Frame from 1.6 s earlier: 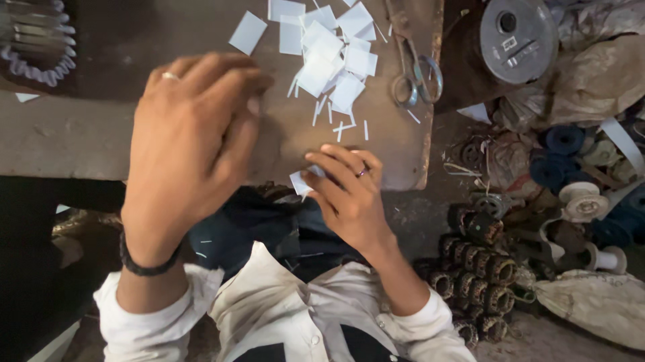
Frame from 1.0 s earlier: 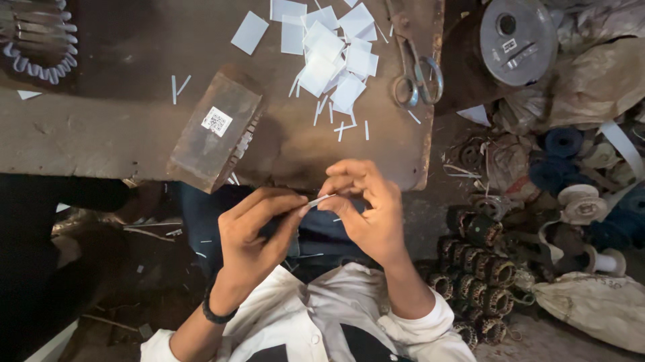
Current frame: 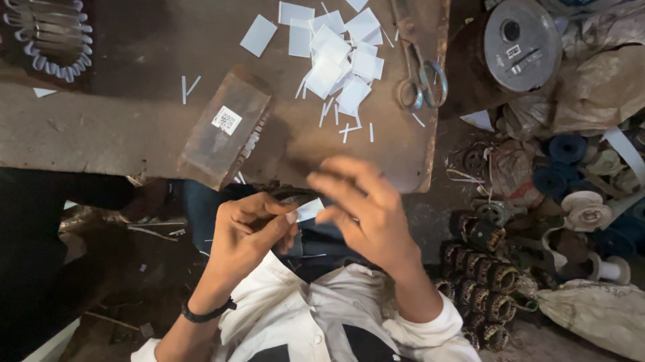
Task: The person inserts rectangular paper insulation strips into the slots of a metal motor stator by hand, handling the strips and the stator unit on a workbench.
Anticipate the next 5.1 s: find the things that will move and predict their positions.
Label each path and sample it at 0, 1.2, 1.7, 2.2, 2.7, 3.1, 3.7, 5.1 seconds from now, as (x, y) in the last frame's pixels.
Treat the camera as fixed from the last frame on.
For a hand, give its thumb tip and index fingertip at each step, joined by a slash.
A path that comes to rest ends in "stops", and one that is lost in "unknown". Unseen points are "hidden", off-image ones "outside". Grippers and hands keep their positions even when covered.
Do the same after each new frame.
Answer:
metal motor stator with labels: (227, 129) (246, 96) (248, 96) (244, 92) (225, 120) (222, 127) stops
white insulation paper piece: (307, 210) (274, 114) (281, 124) hidden hidden hidden hidden hidden
white insulation paper piece: hidden hidden hidden hidden hidden (318, 148) (323, 150) (317, 207)
left hand: (291, 216)/(294, 218) (216, 96)/(206, 63) (217, 91)/(229, 77) (184, 78)/(222, 77) (159, 135)/(196, 87) (164, 143)/(121, 81) (101, 179)/outside (306, 219)/(304, 205)
right hand: (320, 210)/(319, 183) (283, 122)/(284, 113) (282, 133)/(288, 115) (271, 114)/(300, 94) (291, 79)/(253, 48) (302, 181)/(308, 159) (312, 166)/(316, 128) (331, 198)/(337, 195)

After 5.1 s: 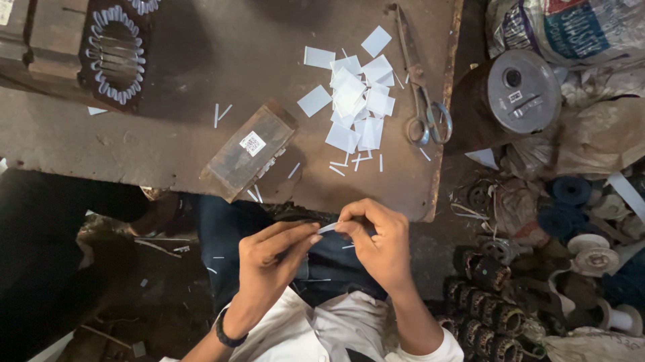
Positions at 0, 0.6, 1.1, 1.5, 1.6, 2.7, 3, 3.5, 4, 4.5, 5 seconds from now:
metal motor stator with labels: (250, 151) (250, 151) (250, 151) (258, 148) (259, 153) (269, 153) (268, 153) (265, 150) (287, 140) (302, 129) (302, 129)
white insulation paper piece: (328, 228) (316, 246) (326, 223) (314, 201) (307, 197) (280, 176) (284, 178) hidden hidden hidden hidden
white insulation paper piece: (314, 101) (314, 101) (314, 101) (314, 101) (314, 101) (314, 101) (314, 101) (316, 108) (338, 210) (358, 227) (353, 224)
left hand: (317, 239)/(316, 226) (307, 248)/(312, 248) (221, 207)/(197, 166) (239, 195)/(244, 157) (246, 166)/(232, 163) (262, 158)/(252, 139) (262, 160)/(252, 138) (246, 152)/(238, 148) (284, 106)/(265, 135) (341, 232)/(334, 209) (330, 231)/(331, 218)
right hand: (341, 221)/(347, 219) (334, 248)/(320, 235) (337, 219)/(336, 213) (325, 203)/(328, 195) (317, 199)/(320, 189) (285, 182)/(290, 169) (292, 172)/(313, 162) (316, 152)/(306, 129) (336, 216)/(341, 214) (366, 226)/(365, 229) (362, 219)/(365, 222)

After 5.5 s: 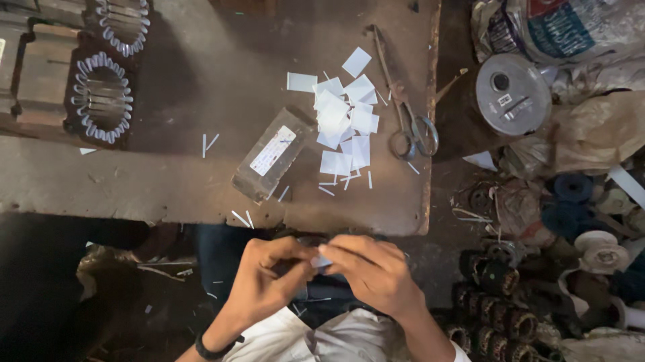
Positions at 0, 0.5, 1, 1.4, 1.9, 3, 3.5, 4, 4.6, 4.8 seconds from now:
metal motor stator with labels: (274, 154) (274, 154) (267, 178) (265, 181) (271, 190) (274, 161) stops
white insulation paper piece: (321, 259) (301, 199) (289, 183) (292, 191) hidden hidden hidden hidden hidden hidden
white insulation paper piece: (336, 163) (336, 163) (336, 163) (336, 163) hidden (327, 215) (334, 242) (335, 252) (331, 253) (340, 239)
left hand: (316, 263)/(318, 261) (308, 118)/(295, 113) (291, 146)/(289, 139) (291, 147)/(291, 139) (285, 151)/(286, 142) (261, 246)/(256, 239) (329, 250)/(322, 236) (322, 258)/(322, 249) (320, 261)/(324, 246) (312, 183)/(308, 158)
right hand: (337, 260)/(330, 250) (312, 202)/(318, 191) (294, 185)/(296, 174) (293, 196)/(298, 180) (288, 181)/(316, 159) (327, 223)/(336, 205) (349, 235)/(345, 228) (357, 241)/(353, 241) (348, 246)/(342, 240) (352, 237)/(354, 228)

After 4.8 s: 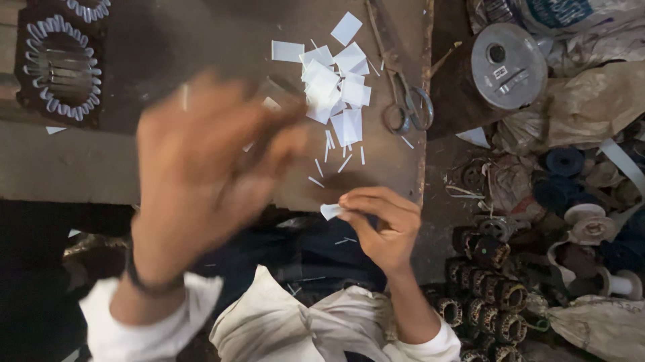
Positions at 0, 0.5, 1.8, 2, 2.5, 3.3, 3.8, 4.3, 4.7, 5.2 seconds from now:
metal motor stator with labels: (270, 111) (237, 159) (189, 182) (189, 176) (244, 151) (251, 138) (255, 130) stops
white insulation paper piece: (331, 211) (258, 198) hidden hidden hidden hidden hidden hidden hidden hidden
white insulation paper piece: (343, 129) (343, 129) (343, 129) (343, 129) (343, 129) (338, 168) (327, 234) (321, 246) (314, 247) (306, 247)
left hand: (297, 148)/(291, 121) (261, 161)/(249, 140) (153, 221)/(170, 172) (135, 215)/(162, 164) (281, 131)/(264, 115) (266, 83)/(254, 65) (321, 245)/(317, 229) (307, 250)/(312, 250) (296, 253)/(305, 253) (301, 247)/(307, 244)
right hand: (344, 211)/(345, 201) (272, 203)/(275, 194) (236, 194)/(255, 180) (236, 200)/(256, 177) (351, 175)/(363, 146) (334, 210)/(340, 181) (340, 224)/(341, 219) (337, 235)/(334, 236) (327, 232)/(329, 231) (325, 238)/(317, 232)

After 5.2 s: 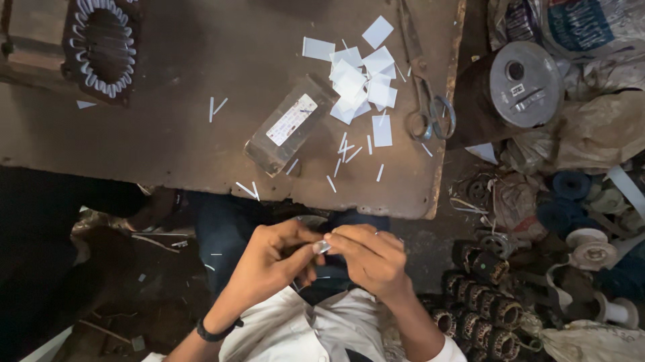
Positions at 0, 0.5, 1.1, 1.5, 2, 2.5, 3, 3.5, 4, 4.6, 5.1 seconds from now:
metal motor stator with labels: (292, 125) (277, 126) (277, 141) (278, 140) (276, 140) (278, 146) (280, 148) (280, 148) (280, 148) (304, 123) (309, 116)
white insulation paper piece: (321, 246) (316, 192) (297, 158) (301, 165) hidden hidden hidden hidden hidden hidden hidden
white insulation paper piece: (382, 131) (382, 131) (382, 131) (382, 131) (382, 131) (367, 159) (336, 247) (323, 255) (315, 216) (317, 143) (312, 146)
left hand: (315, 246)/(321, 243) (260, 127)/(251, 89) (253, 141)/(257, 115) (249, 142)/(256, 117) (246, 139)/(255, 116) (235, 155)/(214, 132) (328, 250)/(328, 238) (309, 257)/(314, 255) (259, 230)/(257, 215) (271, 120)/(284, 100) (283, 96)/(295, 90)
right hand: (340, 239)/(335, 233) (327, 197)/(333, 190) (303, 162)/(308, 151) (300, 171)/(309, 157) (300, 156)/(325, 147) (350, 205)/(368, 172) (350, 235)/(353, 232) (339, 247)/(334, 242) (330, 214)/(326, 208) (322, 149)/(328, 141) (315, 158)/(323, 142)

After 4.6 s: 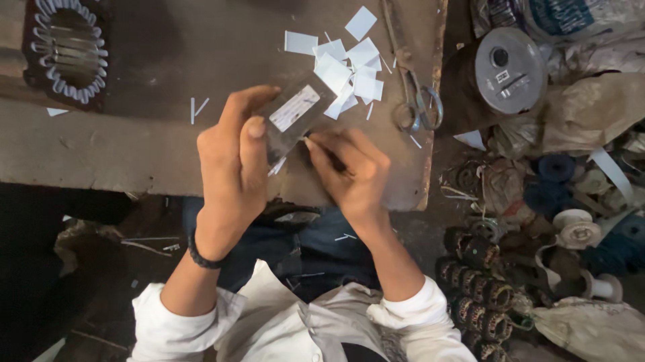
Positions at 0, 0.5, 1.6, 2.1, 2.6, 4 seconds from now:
metal motor stator with labels: (290, 119) (295, 111) (258, 143) (259, 140) (259, 140) (293, 128)
white insulation paper piece: (372, 89) (372, 89) (369, 91) (340, 193) (330, 238) (306, 154)
left hand: (254, 115)/(267, 95) (264, 90)/(278, 85) (209, 159)/(236, 127) (304, 237)/(292, 212) (316, 244)/(317, 239) (289, 128)/(269, 126)
right hand: (310, 144)/(316, 135) (303, 154)/(311, 136) (370, 102)/(374, 89) (362, 180)/(360, 174) (349, 231)/(343, 228) (316, 158)/(319, 150)

